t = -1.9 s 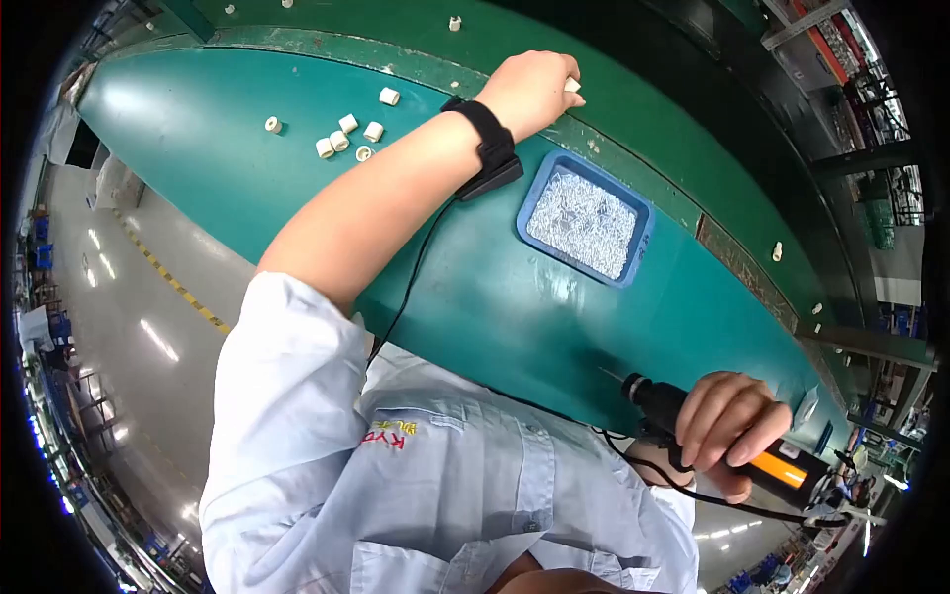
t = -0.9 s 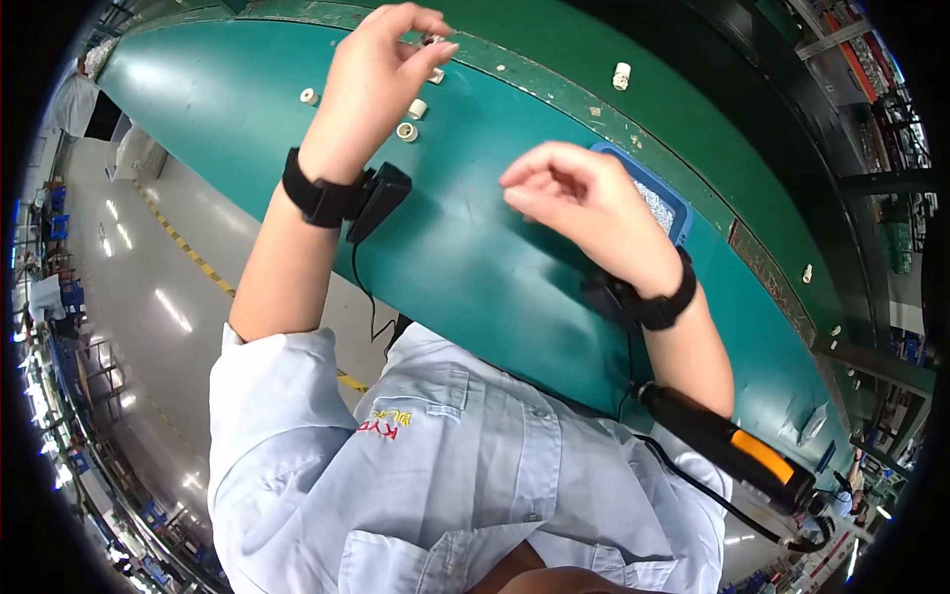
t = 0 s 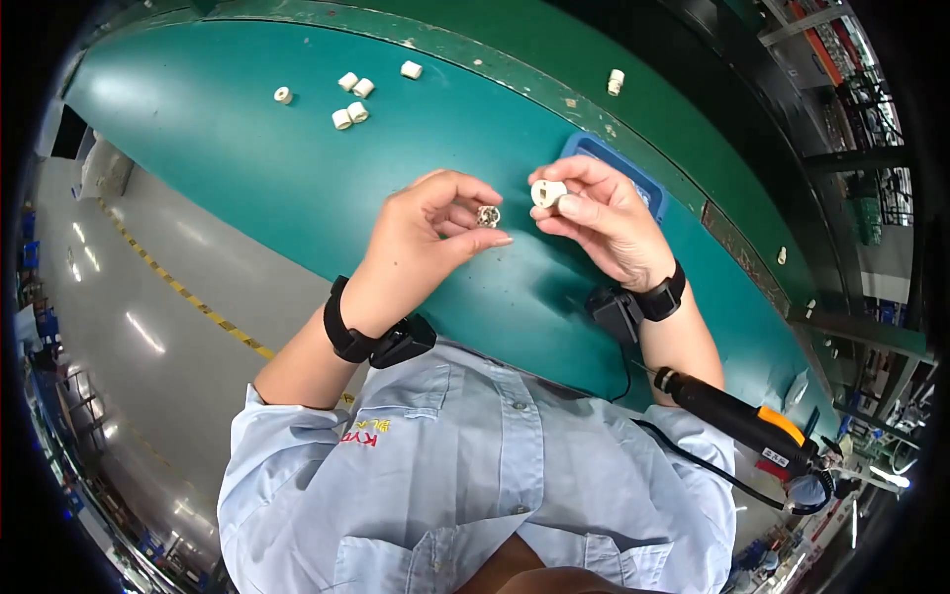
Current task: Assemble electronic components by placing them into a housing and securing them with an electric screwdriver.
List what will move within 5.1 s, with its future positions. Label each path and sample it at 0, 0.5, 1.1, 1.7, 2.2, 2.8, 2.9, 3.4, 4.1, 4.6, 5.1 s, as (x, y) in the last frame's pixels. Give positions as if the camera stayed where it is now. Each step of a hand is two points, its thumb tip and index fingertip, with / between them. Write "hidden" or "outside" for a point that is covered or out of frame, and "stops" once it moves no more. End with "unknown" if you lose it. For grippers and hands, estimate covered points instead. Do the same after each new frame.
black and orange electric screwdriver: (738, 420) (738, 420) (738, 420) (738, 420) (738, 420) (751, 413) (747, 405) (746, 363) (752, 354) (753, 375) (743, 379)
white cylindrical housing: (548, 193) (617, 267) (613, 278) (602, 285) (581, 284) (576, 281) (577, 281) (573, 285) (573, 285) hidden hidden
socket insert with metal contacts: (488, 215) (594, 267) (594, 274) (591, 280) hidden hidden hidden hidden hidden hidden hidden
left hand: (499, 234)/(498, 197) (590, 284)/(607, 253) (588, 285)/(602, 259) (587, 289)/(602, 265) (576, 301)/(588, 271) (578, 299)/(585, 275) (578, 297)/(587, 274) (574, 227)/(580, 216) (599, 197)/(597, 186) (601, 288)/(607, 280) (594, 321)/(600, 306)
right hand: (556, 201)/(539, 176) (616, 289)/(627, 258) (615, 297)/(623, 267) (599, 301)/(611, 278) (580, 300)/(594, 278) (739, 478)/(803, 421) (739, 463)/(799, 396) (726, 379)/(755, 331) (761, 411)/(788, 322) (800, 438)/(809, 363) (786, 443)/(787, 376)

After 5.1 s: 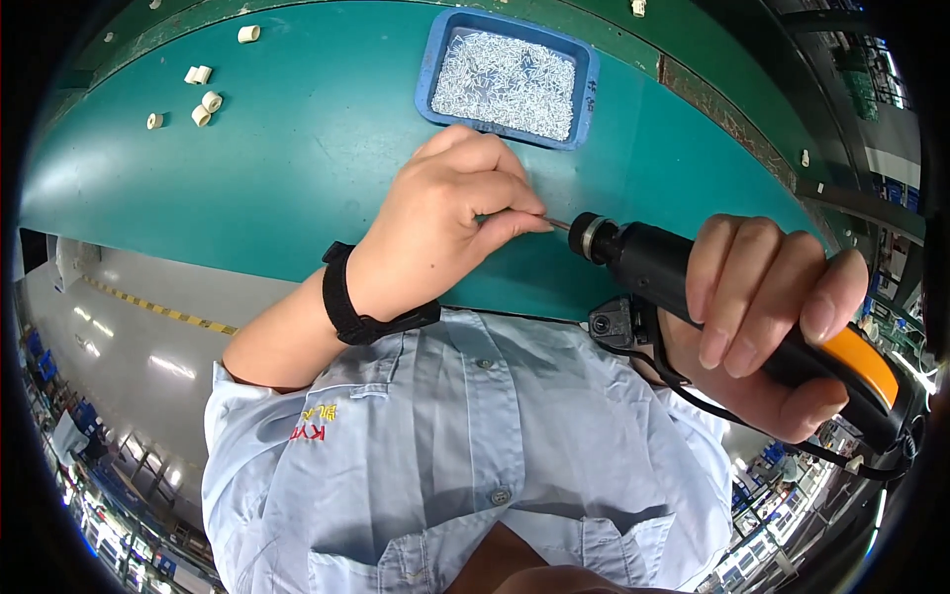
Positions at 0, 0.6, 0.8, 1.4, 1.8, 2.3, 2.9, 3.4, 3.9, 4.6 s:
black and orange electric screwdriver: (750, 315) (724, 255) (706, 242) (681, 219) (672, 202) (742, 287) (758, 258) (765, 278) (732, 299) (716, 242)
left hand: (529, 231)/(529, 210) (518, 217)/(526, 166) (517, 209)/(518, 176) (519, 200)/(519, 175) (519, 198)/(519, 175) (534, 184)/(540, 151) (502, 78)/(493, 72) (529, 153)/(531, 143) (523, 218)/(522, 204) (509, 200)/(510, 169)
right hand: (817, 444)/(830, 328) (818, 342)/(776, 214) (786, 320)/(731, 193) (689, 206)/(644, 133) (641, 169)/(612, 130) (833, 386)/(822, 274) (818, 325)/(801, 221) (852, 376)/(851, 270) (817, 426)/(827, 303) (750, 235)/(692, 143)

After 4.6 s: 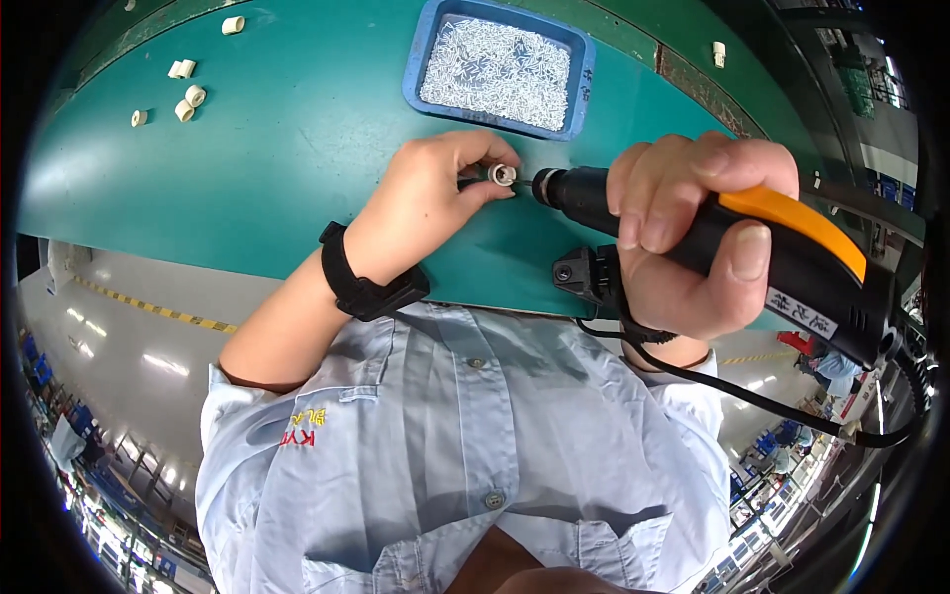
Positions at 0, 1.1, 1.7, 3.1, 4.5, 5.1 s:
black and orange electric screwdriver: (727, 249) (712, 213) (747, 343) (729, 394) stops
white cylindrical housing: (503, 175) (500, 177) outside outside stops
white cylindrical housing: (233, 25) (233, 25) (233, 25) (245, 24) (476, 142) (492, 157)
socket insert with metal contacts: hidden hidden outside (212, 133) (442, 148) (468, 156)
left hand: (506, 192)/(508, 160) (508, 191)/(513, 164) outside (224, 147)/(212, 121) (446, 167)/(450, 128) (466, 166)/(473, 134)
right hand: (768, 251)/(712, 150) (638, 163)/(612, 129) (762, 458)/(765, 403) (254, 27)/(252, 5) (498, 174)/(490, 122) (514, 183)/(505, 139)

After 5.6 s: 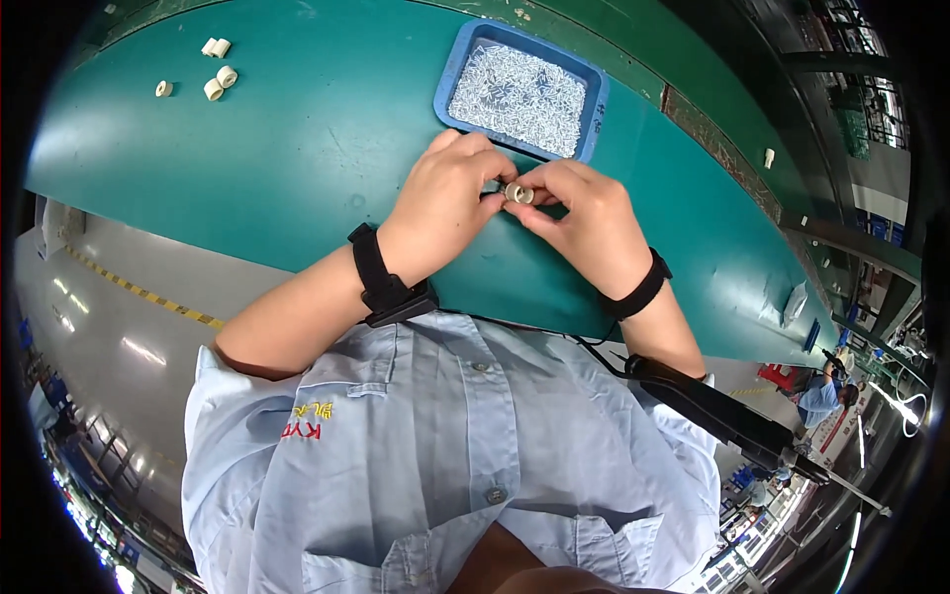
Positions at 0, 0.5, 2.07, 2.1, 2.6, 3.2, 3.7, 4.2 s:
black and orange electric screwdriver: (712, 410) (712, 410) (732, 258) (737, 261) (765, 244) (760, 257) (737, 243) (701, 205)
left hand: (497, 194)/(508, 176) (496, 225)/(504, 172) (529, 102)/(534, 90) (530, 105)/(533, 94) (541, 124)/(551, 121) (559, 180)/(562, 168) (523, 207)/(524, 180) unknown
right hand: (523, 210)/(530, 188) (514, 208)/(518, 178) (730, 248)/(757, 207) (739, 249)/(765, 204) (819, 270)/(817, 205) (841, 297)/(822, 220) (786, 273)/(744, 158) (671, 168)/(642, 122)

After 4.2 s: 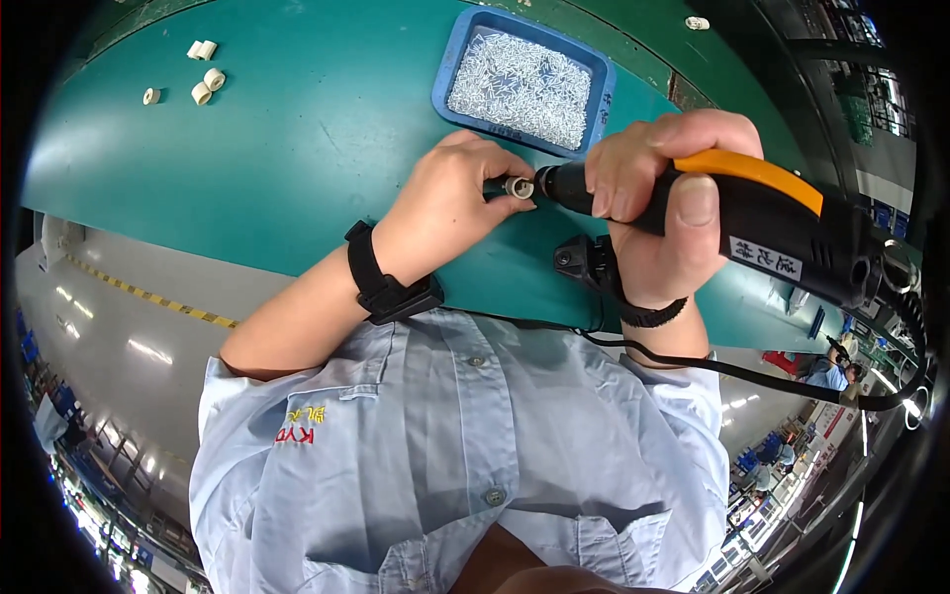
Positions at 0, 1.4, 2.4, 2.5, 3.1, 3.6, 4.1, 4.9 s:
black and orange electric screwdriver: (720, 217) (759, 284) (737, 341) (733, 342) (738, 294) (714, 257) (706, 239) (716, 363)
white cylindrical housing: hidden (523, 193) (523, 193) (523, 193) (524, 193) (526, 194) (522, 193) outside
right hand: (700, 191)/(664, 129) (810, 335)/(801, 254) (797, 453)/(818, 368) (792, 450)/(811, 364) (787, 318)/(760, 220) (676, 232)/(664, 176) (654, 224)/(646, 169) (674, 40)/(681, 24)

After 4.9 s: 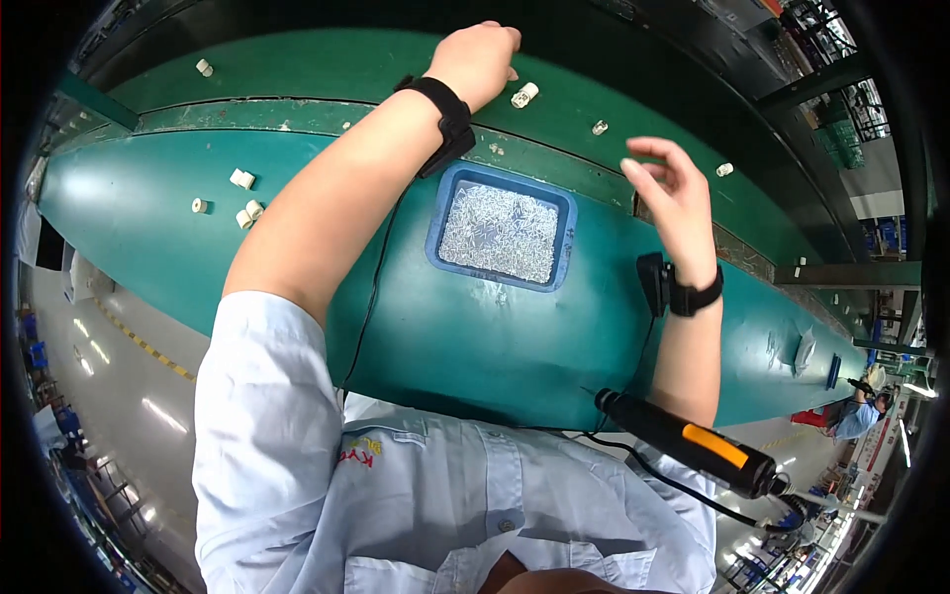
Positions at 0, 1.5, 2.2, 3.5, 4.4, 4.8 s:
white cylindrical housing: (245, 218) (253, 214) (435, 292) (453, 326) (505, 310) (500, 311)
socket insert with metal contacts: (600, 128) (391, 254) (363, 274) (427, 326) (493, 312) hidden
left hand: (515, 77)/(514, 52) (269, 216)/(253, 201) (401, 313)/(355, 267) (427, 337)/(430, 310) (488, 315)/(493, 292) (472, 324)/(480, 292)
right hand: (623, 167)/(633, 144) (393, 265)/(382, 245) (435, 306)/(438, 263) (462, 341)/(456, 304) (501, 322)/(508, 304) (497, 329)/(511, 300)

